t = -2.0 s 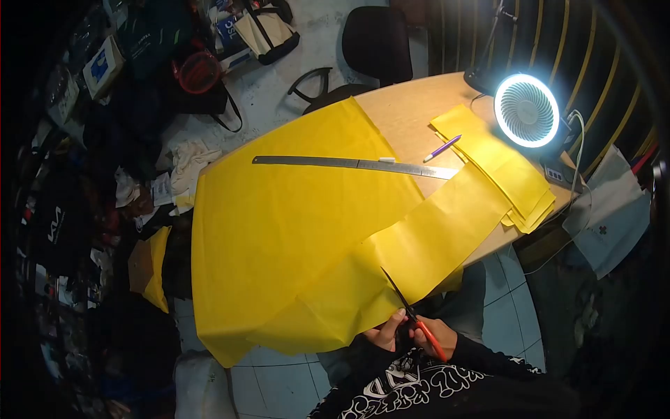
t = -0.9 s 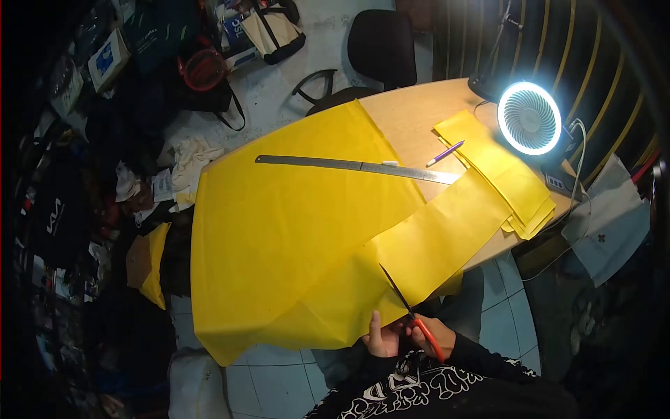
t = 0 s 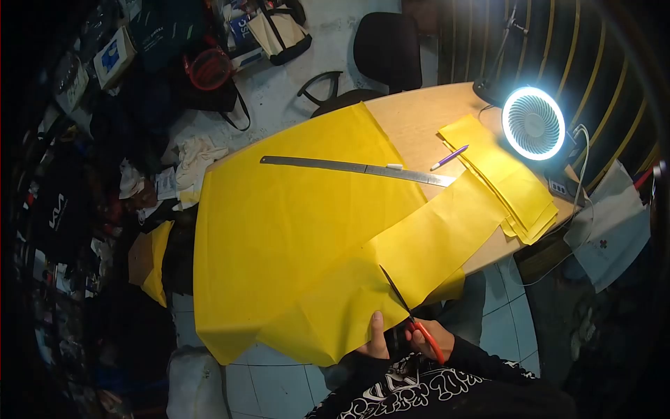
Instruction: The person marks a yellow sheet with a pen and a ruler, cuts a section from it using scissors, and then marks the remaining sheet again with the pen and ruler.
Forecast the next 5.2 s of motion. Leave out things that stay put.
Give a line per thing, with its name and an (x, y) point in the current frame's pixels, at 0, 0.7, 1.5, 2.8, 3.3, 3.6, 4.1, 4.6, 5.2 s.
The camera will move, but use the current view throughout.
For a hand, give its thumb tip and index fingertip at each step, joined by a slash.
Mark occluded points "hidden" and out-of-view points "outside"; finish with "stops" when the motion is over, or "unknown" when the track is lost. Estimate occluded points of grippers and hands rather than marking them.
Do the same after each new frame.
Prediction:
yellow fabric strip: (319, 315) (320, 317) (327, 324) (345, 320) stops
left hand: (377, 316)/(363, 301) (378, 317)/(365, 301) (360, 286)/(337, 264) (357, 274)/(349, 273) (357, 276)/(351, 274) (356, 277)/(351, 276) (357, 279)/(352, 278) (360, 285)/(357, 284) (360, 286)/(354, 284)
right hand: (410, 332)/(411, 338) (410, 330)/(413, 335) (411, 325)/(413, 331) (412, 324)/(399, 323) (411, 325)/(403, 330) (409, 325)/(399, 326) stops

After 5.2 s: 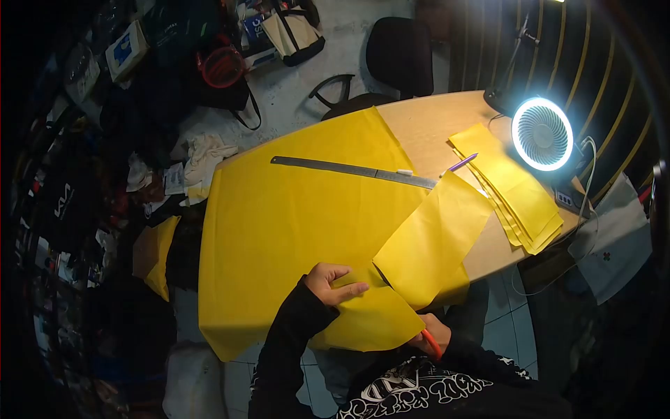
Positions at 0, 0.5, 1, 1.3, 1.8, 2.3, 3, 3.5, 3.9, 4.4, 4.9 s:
red-handled scissors: (423, 331) (425, 334) (424, 334) (413, 319) (416, 329) (408, 318) (412, 283) (431, 258) (438, 220) (510, 206) (516, 223)
yellow fabric strip: (354, 319) (355, 320) (353, 319) (353, 320) (350, 313) (346, 302) (307, 265) (313, 214) (288, 220) (396, 173) (456, 221)
left hand: (367, 289)/(361, 287) (372, 295)/(367, 291) (367, 294)/(359, 294) (370, 298)/(361, 299) (369, 287)/(359, 290) (361, 279)/(356, 280) (274, 213)/(276, 219) (249, 192)/(252, 187) (220, 211)/(229, 207) (382, 118)/(387, 124) (456, 183)/(441, 175)
right hand: (405, 332)/(400, 331) (403, 332)/(398, 328) (402, 333)/(397, 330) (396, 335)/(393, 327) (394, 328)/(393, 329) (391, 311)/(389, 326) (435, 274)/(406, 315) (425, 284)/(439, 274) (438, 237)/(454, 223) (501, 218)/(512, 222) (507, 235)/(519, 239)

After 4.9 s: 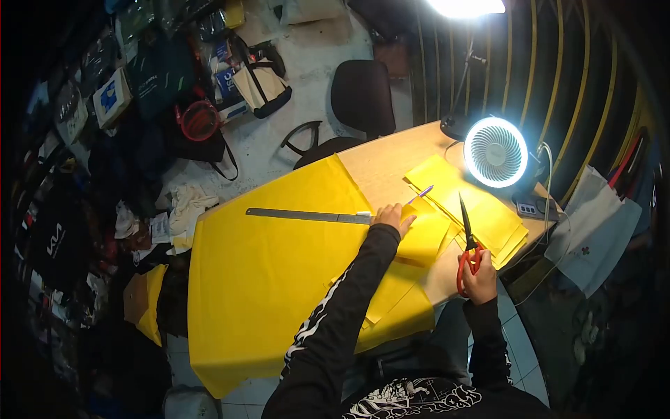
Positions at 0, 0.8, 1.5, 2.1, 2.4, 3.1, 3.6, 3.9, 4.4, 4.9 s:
red-handled scissors: (470, 244) (471, 249) (520, 209) (503, 199) (501, 197) (478, 227) (425, 241) (424, 214) (430, 179) (433, 182)
purple pen: (420, 196) (420, 196) (422, 199) (423, 201) (405, 199) (420, 241) (329, 258) (315, 258) stops
yellow fabric strip: (412, 251) (408, 242) (458, 187) (465, 207) stops
yellow fabric strip: (394, 290) (409, 291) (487, 243) (465, 212) stops
left hand: (411, 216)/(398, 211) (395, 211)/(395, 198) (427, 166)/(415, 172) (416, 204)/(414, 198) (397, 203)/(395, 200) (412, 243)/(412, 236) (325, 265)/(319, 264) (310, 265)/(305, 265) stops
right hand: (461, 257)/(475, 258) (465, 270)/(458, 263) (502, 223)/(515, 215) (503, 212)/(511, 201) (500, 213)/(509, 201) (485, 238)/(488, 223) (435, 257)/(443, 243) (429, 225)/(438, 215) (436, 190)/(442, 179) (397, 226)/(402, 217)

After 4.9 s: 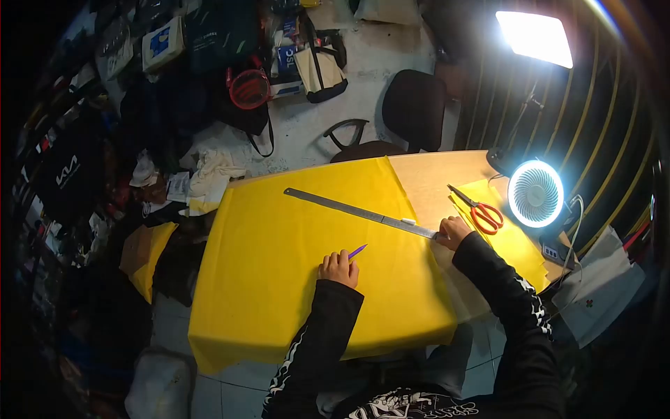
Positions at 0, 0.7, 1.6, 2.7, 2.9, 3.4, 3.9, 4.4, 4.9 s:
purple pen: (354, 253) (354, 254) (357, 220) (324, 242) (324, 242) (326, 246) (328, 246) (327, 247) (324, 251)
long steel ruler: (379, 218) (377, 218) (379, 220) (371, 221) (371, 221) (362, 226) (356, 235) stops
left hand: (352, 263)/(344, 260) (358, 266)/(345, 254) (349, 219)/(355, 204) (334, 245)/(310, 221) (335, 244)/(312, 220) (336, 244)/(320, 221) (337, 243)/(323, 236) (336, 243)/(320, 245) (335, 249)/(325, 241)
right hand: (437, 241)/(443, 233) (431, 243)/(438, 231) (463, 253)/(464, 247) (446, 236)/(438, 225) (442, 234)/(433, 225) (435, 234)/(424, 225) (426, 236)/(413, 226) (429, 233)/(415, 225) (423, 232)/(419, 225)

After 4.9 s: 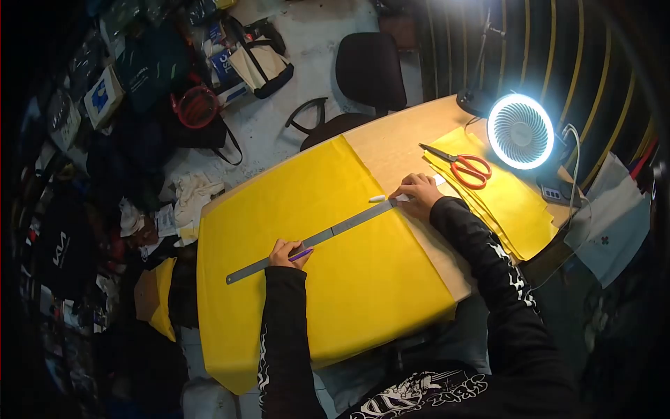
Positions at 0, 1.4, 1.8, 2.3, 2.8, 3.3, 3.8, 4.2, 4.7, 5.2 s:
purple pen: (299, 256) (298, 250) (298, 249) (297, 249) (296, 248) (295, 249) (294, 248) (296, 248) (326, 234) (404, 210)
left hand: (310, 250)/(298, 245) (312, 246)/(300, 245) (313, 246)/(301, 246) (313, 245)/(300, 247) (311, 246)/(300, 246) (312, 246)/(300, 247) (311, 247)/(299, 247) (313, 247)/(299, 247) (322, 236)/(330, 235) (355, 226)/(351, 221)

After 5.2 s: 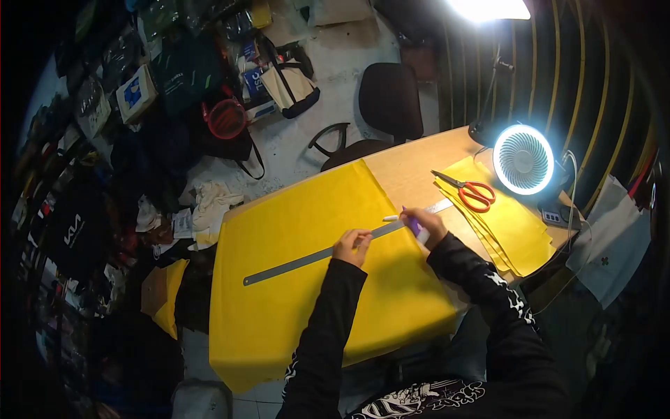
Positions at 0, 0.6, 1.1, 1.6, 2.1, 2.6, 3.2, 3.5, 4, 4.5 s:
purple pen: (414, 225) (428, 206) (422, 206) stops
left hand: (370, 237)/(366, 233) (393, 239)/(396, 228) stops
right hand: (405, 219)/(404, 213) (409, 219)/(413, 218) stops

